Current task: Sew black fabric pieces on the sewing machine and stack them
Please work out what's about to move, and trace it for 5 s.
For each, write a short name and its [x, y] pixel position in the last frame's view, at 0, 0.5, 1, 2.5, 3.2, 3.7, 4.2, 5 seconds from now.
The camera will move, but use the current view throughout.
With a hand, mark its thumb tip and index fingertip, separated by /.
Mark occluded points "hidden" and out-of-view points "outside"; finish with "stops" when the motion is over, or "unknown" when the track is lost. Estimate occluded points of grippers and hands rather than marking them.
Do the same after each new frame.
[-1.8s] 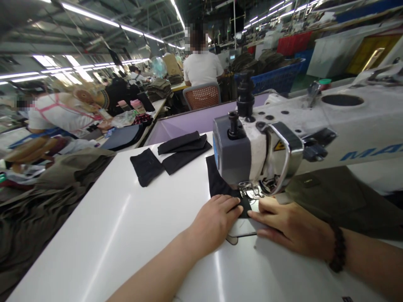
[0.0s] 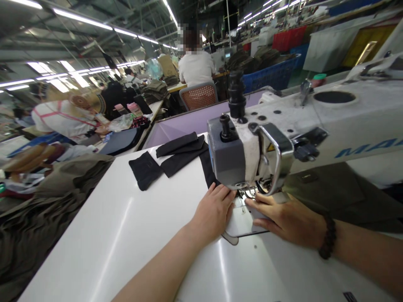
black folded fabric piece: [210, 170] [208, 227] [207, 216] [195, 166] [196, 170] stops
olive and black two-sided fabric piece: [324, 190] [324, 190] [324, 190] [310, 196] [348, 225] outside outside [242, 279]
stack of olive fabric pieces: [372, 208] [372, 208] [372, 208] [335, 175] [362, 222] [339, 227] [325, 217] [321, 202]
left hand: [235, 204]/[237, 200] [252, 250]/[253, 238] [245, 237]/[249, 225] [207, 195]/[209, 177] [250, 287]/[267, 255] outside outside [193, 292]/[206, 281]
right hand: [258, 216]/[248, 205] [266, 250]/[263, 242] [260, 237]/[256, 229] [300, 208]/[309, 212] [366, 198]/[346, 194] outside/[331, 269] [345, 200]/[320, 184] [313, 284]/[286, 278]

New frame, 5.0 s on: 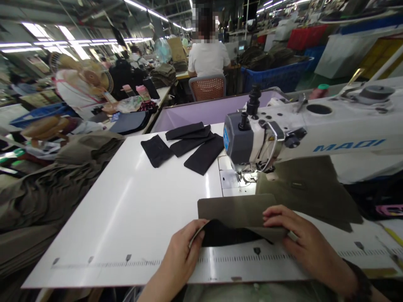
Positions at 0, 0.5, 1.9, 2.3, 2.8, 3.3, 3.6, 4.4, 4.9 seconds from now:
olive and black two-sided fabric piece: [238, 220] [225, 220] [224, 224] [226, 226] [222, 226] [220, 226] [224, 224] stops
left hand: [200, 233]/[209, 229] [190, 228]/[192, 218] [191, 226]/[196, 220] [191, 225]/[196, 218] [191, 226]/[197, 219] [191, 222]/[196, 218] stops
right hand: [282, 235]/[265, 231] [267, 220]/[264, 200] [261, 225]/[259, 219] [262, 227]/[260, 218] unknown

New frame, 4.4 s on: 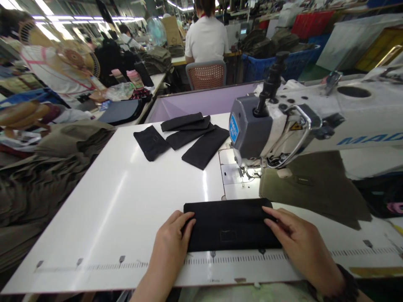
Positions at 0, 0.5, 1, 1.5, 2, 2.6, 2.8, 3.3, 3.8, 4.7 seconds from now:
olive and black two-sided fabric piece: [229, 224] [229, 225] [231, 225] [229, 224] [222, 224] [230, 177] [230, 174] [232, 171] stops
left hand: [192, 218]/[195, 215] [192, 218]/[195, 216] [212, 222]/[216, 208] [231, 230]/[224, 207] [196, 221]/[191, 200] [232, 186]/[229, 170] [237, 185]/[238, 174] [239, 183]/[240, 172] [238, 182]/[240, 173] [242, 189]/[242, 188]
right hand: [268, 219]/[262, 209] [266, 216]/[259, 209] [260, 214]/[257, 213] [237, 239]/[230, 213] [238, 236]/[229, 212] [251, 206]/[249, 203] [254, 198]/[249, 195] [254, 194]/[248, 190] [254, 191]/[247, 189] [256, 193]/[250, 194]

